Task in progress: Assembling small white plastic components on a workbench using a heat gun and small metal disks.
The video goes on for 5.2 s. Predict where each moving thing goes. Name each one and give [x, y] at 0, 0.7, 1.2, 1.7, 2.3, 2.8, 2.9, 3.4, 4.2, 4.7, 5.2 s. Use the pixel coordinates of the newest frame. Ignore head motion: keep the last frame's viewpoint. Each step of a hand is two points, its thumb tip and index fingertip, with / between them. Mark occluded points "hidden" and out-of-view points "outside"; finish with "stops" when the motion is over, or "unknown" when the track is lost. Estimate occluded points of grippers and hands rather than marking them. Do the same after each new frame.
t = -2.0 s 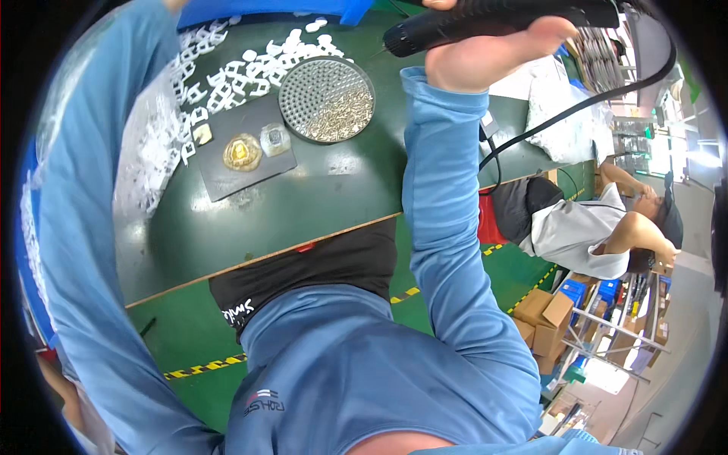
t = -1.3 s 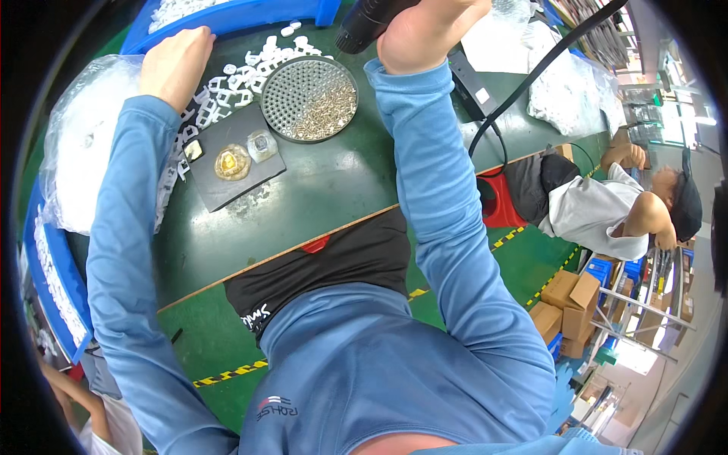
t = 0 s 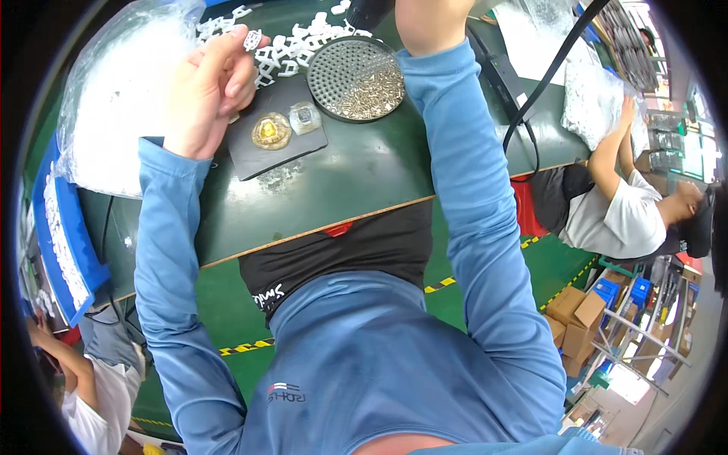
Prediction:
black corded electric screwdriver: [371, 11] hidden hidden [415, 2] [415, 2] [415, 2] [415, 2] [415, 2] [415, 2] [415, 2] [373, 42]
small white plastic cap: [253, 40] [251, 52] [290, 76] [302, 119] [300, 121] [299, 122] [299, 122] [299, 122] hidden hidden hidden
white plastic bracket: hidden hidden hidden hidden hidden [283, 64] [288, 72] [309, 73] [306, 110] [300, 115] [300, 115]
left hand: [241, 29]/[267, 43] [242, 38]/[259, 66] [282, 49]/[302, 73] [256, 59]/[252, 55] [297, 61]/[281, 53] [277, 74]/[265, 79] [291, 83]/[275, 90] [310, 85]/[302, 84] [283, 53]/[283, 56] [302, 101]/[292, 87] [315, 126]/[298, 96]
right hand: outside [262, 58]/[263, 23] [305, 80]/[309, 49] [310, 133]/[310, 109] [309, 121]/[307, 109] [308, 109]/[301, 85] [300, 107]/[294, 68] [304, 95]/[310, 56] [315, 128]/[312, 97] [436, 63]/[438, 31] outside

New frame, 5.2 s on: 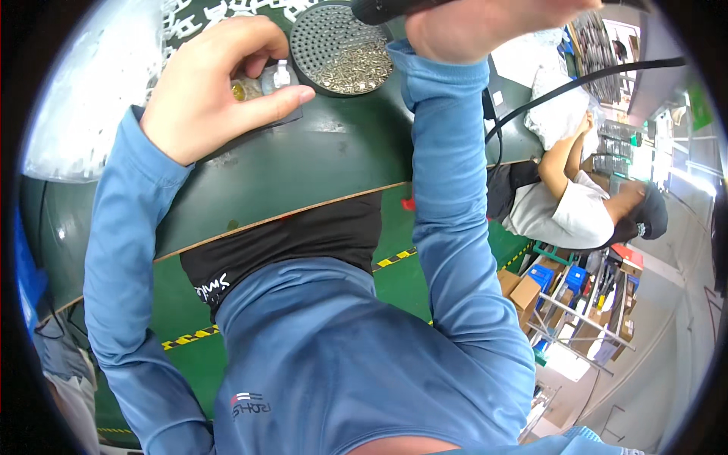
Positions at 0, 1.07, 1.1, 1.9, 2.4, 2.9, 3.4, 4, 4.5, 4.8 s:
black corded electric screwdriver: [396, 7] [356, 14] [355, 14] [444, 26] [432, 13] outside outside outside outside outside
left hand: [287, 92]/[275, 54] [282, 87]/[276, 55] [282, 88]/[276, 55] [272, 89]/[261, 63] [269, 88]/[253, 68] [286, 87]/[270, 62] [287, 85]/[278, 58] [279, 90]/[269, 61] [283, 88]/[270, 59] [287, 84]/[268, 62]
right hand: [617, 35]/outside outside outside [620, 83]/outside unknown

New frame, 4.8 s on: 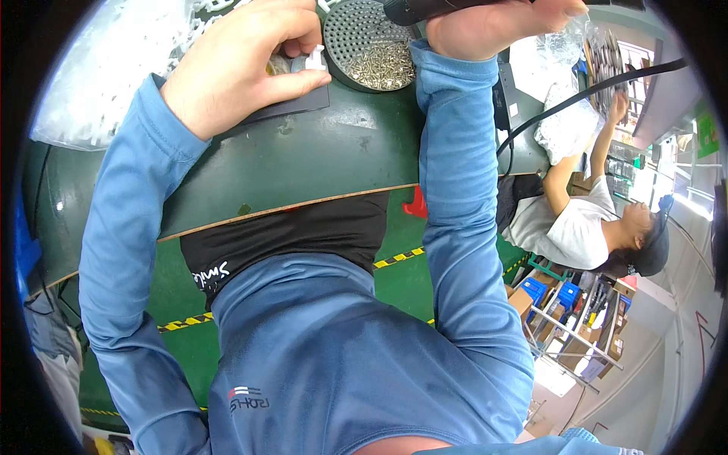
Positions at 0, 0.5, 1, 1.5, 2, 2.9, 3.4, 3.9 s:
black corded electric screwdriver: [444, 7] [542, 23] outside outside outside outside [560, 11] [484, 1]
left hand: [313, 75]/[297, 50] [313, 73]/[296, 50] [319, 78]/[300, 49] [323, 76]/[301, 48] [331, 69]/[335, 38] [326, 77]/[321, 37] unknown

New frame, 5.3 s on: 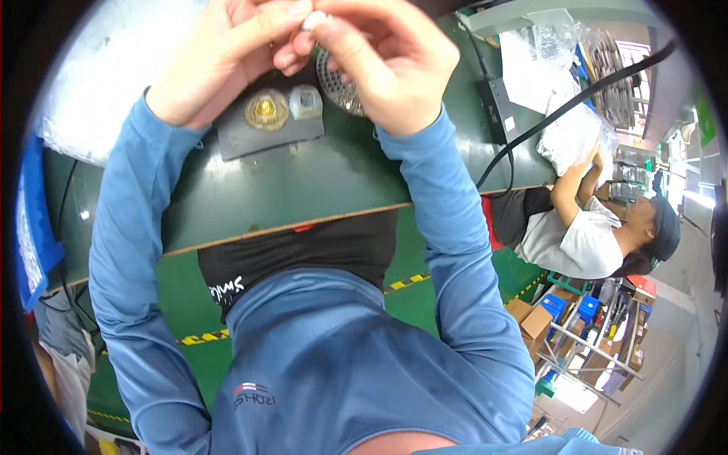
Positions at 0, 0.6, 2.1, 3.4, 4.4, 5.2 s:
small white plastic cap: [315, 20] [306, 99] [309, 97] [309, 97] [318, 75] hidden
white plastic bracket: hidden hidden [323, 23] [326, 75] [372, 46] [347, 48]
left hand: outside [259, 24]/[249, 18] [290, 19]/[297, 18] [312, 42]/[313, 45] [308, 81]/[295, 73] [295, 31]/[285, 32]
right hand: [321, 22]/[316, 2] [302, 93]/[305, 81] [339, 12]/[333, 8] [316, 102]/[320, 66] [374, 39]/[365, 32] [346, 47]/[351, 40]

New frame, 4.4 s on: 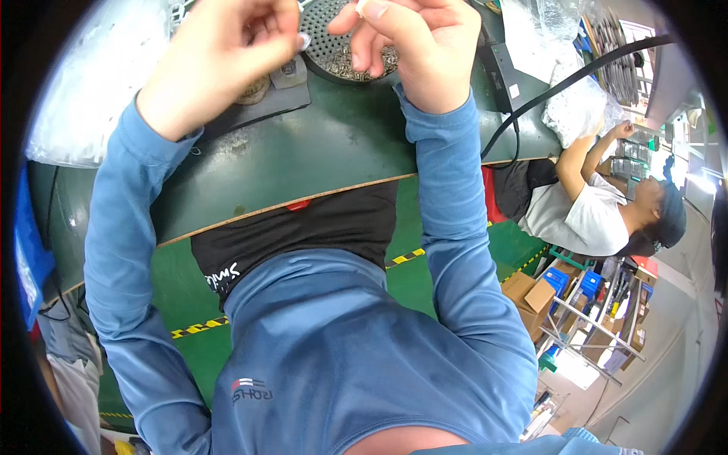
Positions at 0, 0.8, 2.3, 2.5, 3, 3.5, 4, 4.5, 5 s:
small white plastic cap: [304, 41] hidden [294, 64] [301, 65] [296, 65] [296, 65] [296, 65] hidden hidden
white plastic bracket: [362, 7] [334, 14] [326, 43] [338, 49] [416, 14] [347, 4] [330, 40] [299, 57] [293, 59]
left hand: [294, 48]/[278, 41] outside [296, 21]/[288, 25] [297, 21]/[289, 24] outside [319, 20]/[331, 18] [310, 30]/[313, 23] [284, 21]/[282, 19] [276, 30]/[277, 25]
right hand: outside [334, 12]/[340, 5] [296, 42]/[296, 35] [300, 60]/[310, 49] outside outside [317, 63]/outside [299, 84]/[288, 44] unknown

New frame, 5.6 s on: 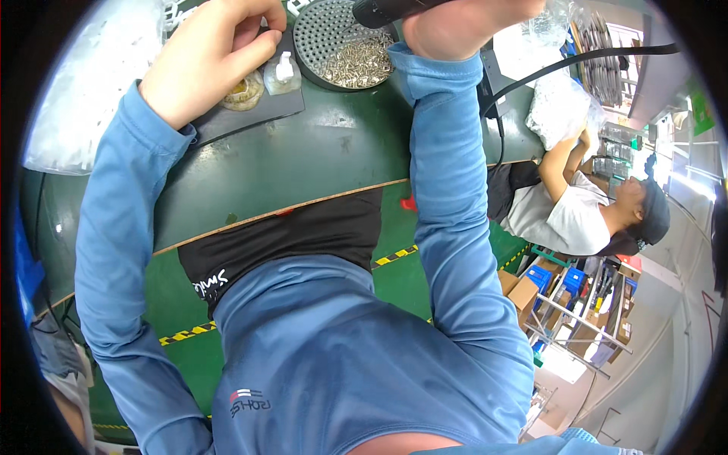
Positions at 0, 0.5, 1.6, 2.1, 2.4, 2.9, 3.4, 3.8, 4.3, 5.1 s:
black corded electric screwdriver: [392, 9] [389, 17] [447, 20] [350, 40] [340, 40] [510, 22] [511, 23] [497, 25] [411, 31] hidden
left hand: [270, 36]/[272, 27] [276, 38]/[274, 25] [282, 77]/[278, 51] [279, 76]/[264, 54] [274, 76]/[258, 55] [297, 68]/[300, 36] [291, 67]/[297, 50] [294, 75]/[314, 21] [284, 81]/[290, 45] [279, 77]/[271, 51]
right hand: [587, 5]/outside outside unknown

